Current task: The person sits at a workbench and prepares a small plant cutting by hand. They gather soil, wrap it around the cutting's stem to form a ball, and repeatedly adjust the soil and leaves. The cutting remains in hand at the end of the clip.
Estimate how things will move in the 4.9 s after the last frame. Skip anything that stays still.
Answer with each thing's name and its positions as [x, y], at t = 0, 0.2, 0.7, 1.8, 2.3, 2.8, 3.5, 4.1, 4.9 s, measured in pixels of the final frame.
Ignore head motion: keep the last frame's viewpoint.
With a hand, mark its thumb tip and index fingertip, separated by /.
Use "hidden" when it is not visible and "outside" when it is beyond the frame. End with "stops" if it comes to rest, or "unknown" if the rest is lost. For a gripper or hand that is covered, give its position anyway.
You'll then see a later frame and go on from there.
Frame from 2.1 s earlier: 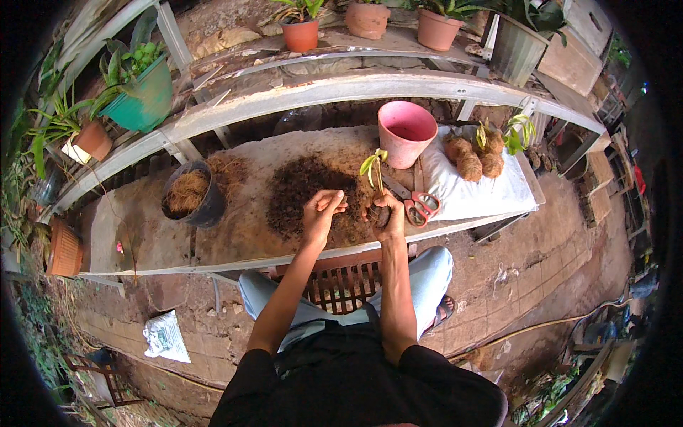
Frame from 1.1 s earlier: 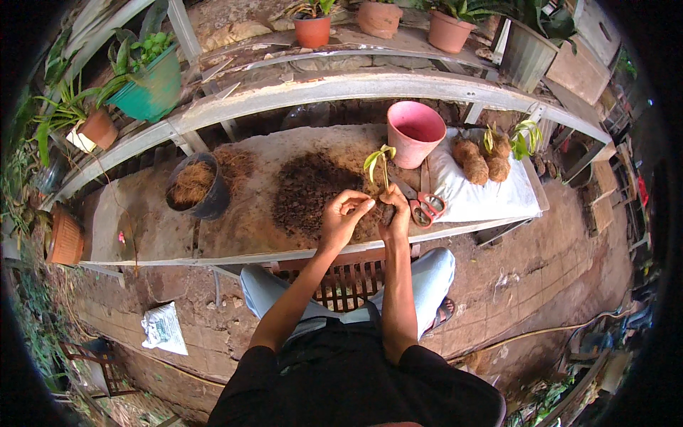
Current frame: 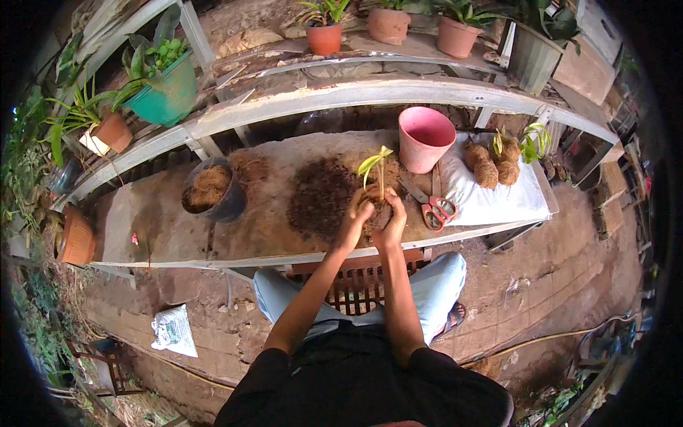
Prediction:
plant cutting with soil ball: [377, 206] [376, 209] [377, 204] [366, 199] [367, 201] [362, 197] [352, 199] [365, 192] [392, 209]
left hand: [368, 203]/[371, 189] [381, 200]/[385, 192] [392, 191]/[391, 191] [363, 188]/[377, 189] [365, 190]/[375, 194] [374, 185]/[376, 190] [346, 181]/[362, 194] [362, 190]/[354, 172] [346, 181]/[357, 178]
right hand: [390, 194]/[378, 196] [393, 190]/[386, 202] [407, 190]/[395, 192] [367, 199]/[367, 197] [368, 202]/[374, 201] [386, 190]/[381, 177] [366, 196]/[358, 186] [377, 185]/[360, 191] [382, 205]/[387, 201]

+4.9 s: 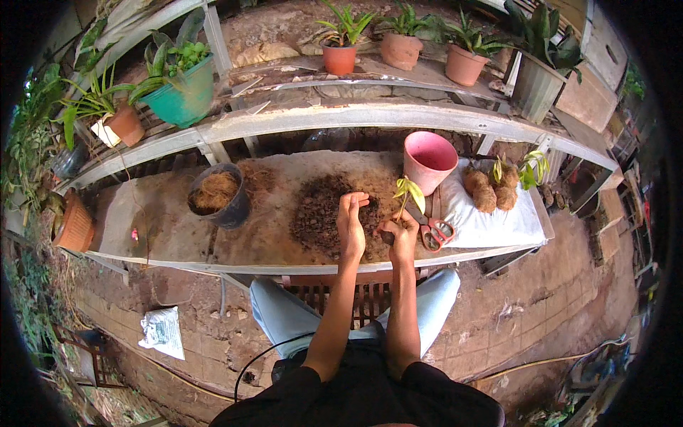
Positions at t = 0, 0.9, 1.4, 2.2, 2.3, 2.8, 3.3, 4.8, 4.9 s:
plant cutting with soil ball: [394, 227] [383, 225] [391, 230] [392, 231] [393, 232] [402, 225] [398, 230] [384, 222] [381, 217]
left hand: [352, 196]/[363, 196] [355, 198]/[361, 198] [355, 198]/[364, 199] [361, 199]/[371, 201] [361, 199]/[371, 201] [356, 200]/[368, 201] [357, 201]/[372, 201] [385, 211]/[386, 210] [372, 203]/[377, 202]
right hand: [385, 223]/[390, 220] [382, 216]/[382, 209] [383, 220]/[386, 229] [394, 211]/[391, 220] [394, 211]/[391, 223] [414, 206]/[402, 206] [405, 208]/[398, 214] [399, 204]/[391, 194] [403, 204]/[391, 194]

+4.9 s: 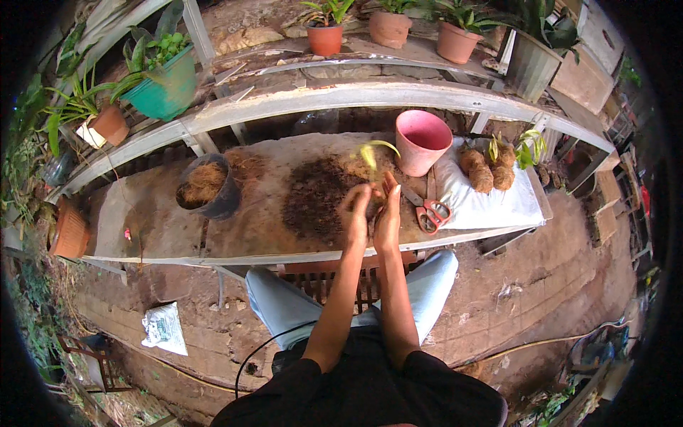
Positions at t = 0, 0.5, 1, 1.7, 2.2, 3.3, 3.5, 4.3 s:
plant cutting with soil ball: [376, 201] [358, 201] [344, 208] [397, 203] [400, 213] [375, 207] [388, 208] [360, 203]
left hand: [366, 186]/[371, 185] [340, 184]/[352, 180] [320, 185]/[337, 200] [377, 181]/[386, 170] [368, 183]/[382, 177] [341, 186]/[342, 163] [360, 188]/[364, 167] [346, 183]/[367, 182]
right hand: [398, 186]/[386, 176] [359, 194]/[368, 175] [372, 191]/[364, 186] [412, 188]/[402, 184] [404, 200]/[401, 203] [362, 197]/[359, 200] [376, 203]/[375, 206] [361, 192]/[370, 171]

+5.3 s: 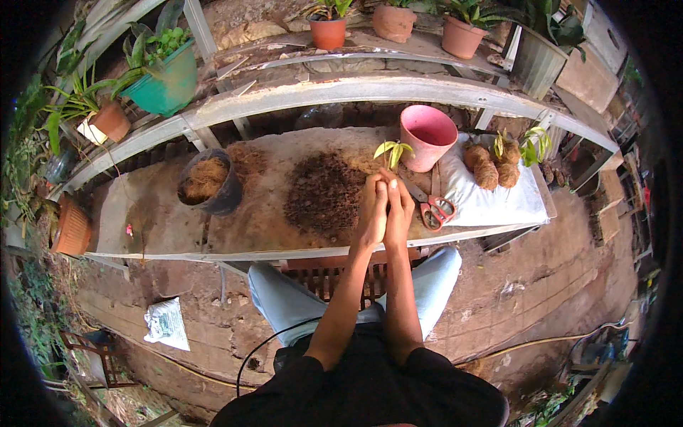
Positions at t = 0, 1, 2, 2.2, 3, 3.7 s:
plant cutting with soil ball: [385, 197] [398, 197] [398, 193] [403, 192] [404, 187] [348, 208]
left hand: [382, 182]/[388, 176] [399, 194]/[393, 173] [397, 208]/[394, 176] [402, 209]/[398, 179] [364, 181]/[367, 173] [348, 180]/[354, 199]
right hand: [391, 182]/[383, 173] [414, 189]/[403, 179] [411, 181]/[400, 177] [417, 181]/[405, 179] [400, 185]/[400, 176] [393, 185]/[393, 187]

